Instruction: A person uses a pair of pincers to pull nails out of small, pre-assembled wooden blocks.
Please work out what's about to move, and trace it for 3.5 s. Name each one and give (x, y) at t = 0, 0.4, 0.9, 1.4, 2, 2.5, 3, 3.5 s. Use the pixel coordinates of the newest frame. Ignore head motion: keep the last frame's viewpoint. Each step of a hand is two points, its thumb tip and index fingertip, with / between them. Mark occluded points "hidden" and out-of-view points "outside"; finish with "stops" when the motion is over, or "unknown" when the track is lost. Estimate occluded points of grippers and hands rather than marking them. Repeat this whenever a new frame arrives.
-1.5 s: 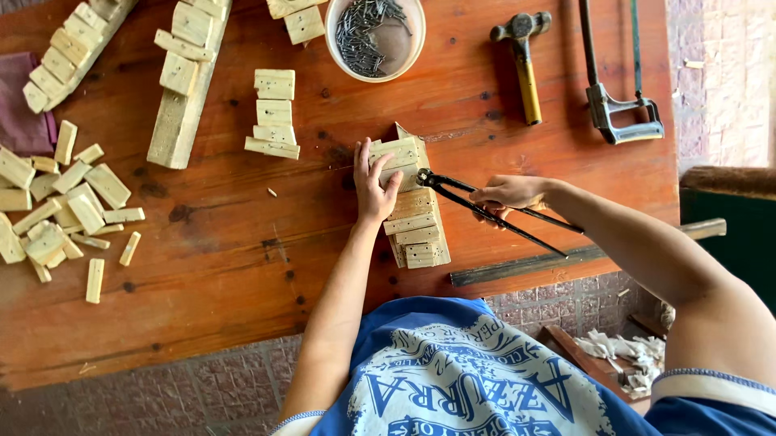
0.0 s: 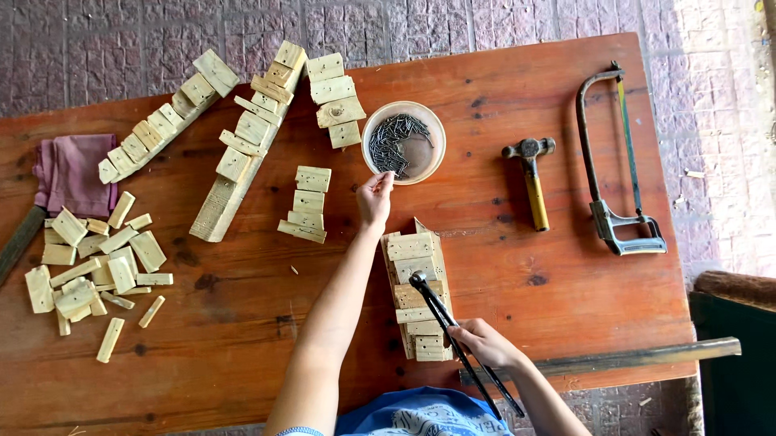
black long-handled pincers: (458, 338) (454, 335) (453, 329) (449, 319) (463, 306) (472, 302) (463, 302) (465, 336)
left hand: (391, 173)/(395, 172) (369, 232)/(370, 225) (405, 285)/(386, 257) (403, 289)/(395, 262) (399, 284)/(396, 265) stops
right hand: (449, 325)/(452, 347) (446, 321)/(449, 345) (438, 309)/(446, 332) (413, 297)/(438, 308) (431, 299)/(454, 312) (443, 291)/(466, 309) (433, 290)/(451, 307) (452, 313)/(476, 337)

